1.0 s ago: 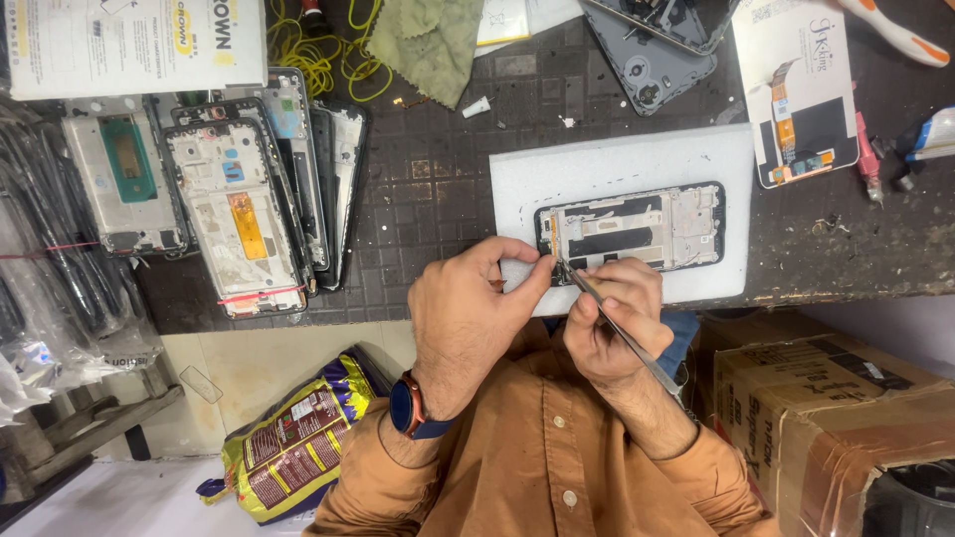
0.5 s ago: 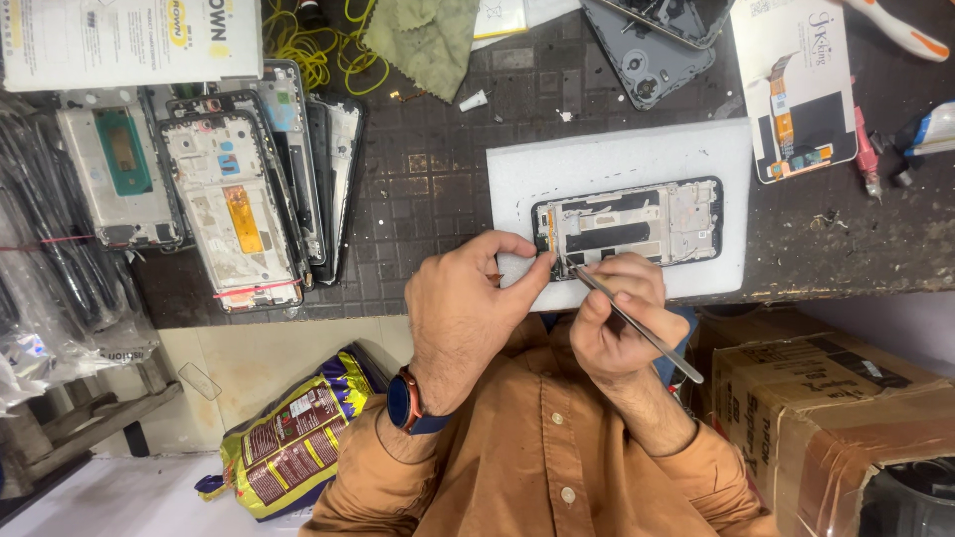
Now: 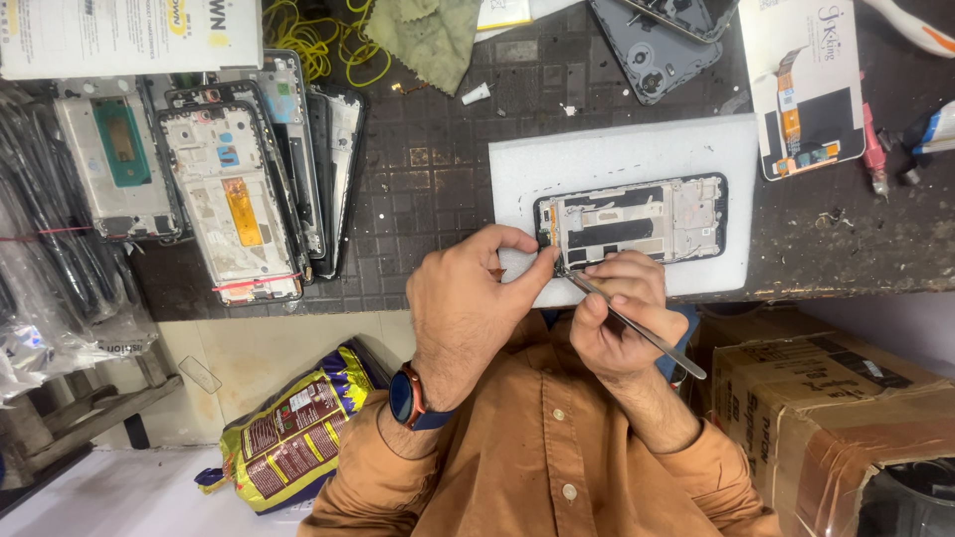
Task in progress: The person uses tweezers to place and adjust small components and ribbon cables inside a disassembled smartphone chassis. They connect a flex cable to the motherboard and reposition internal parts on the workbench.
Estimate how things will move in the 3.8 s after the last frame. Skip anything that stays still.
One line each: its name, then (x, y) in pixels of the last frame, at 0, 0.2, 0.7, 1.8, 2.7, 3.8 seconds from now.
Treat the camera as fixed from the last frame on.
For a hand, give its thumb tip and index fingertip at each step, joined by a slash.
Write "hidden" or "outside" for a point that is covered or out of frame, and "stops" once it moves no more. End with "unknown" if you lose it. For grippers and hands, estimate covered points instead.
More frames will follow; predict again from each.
metal tweezers: (636, 324) (635, 324) (654, 323) (633, 322) (633, 303) (606, 330)
right hand: (586, 294)/(623, 294) (586, 291)/(623, 295) (608, 301)/(649, 298) (583, 291)/(620, 294) (586, 272)/(625, 277) (570, 286)/(596, 296)

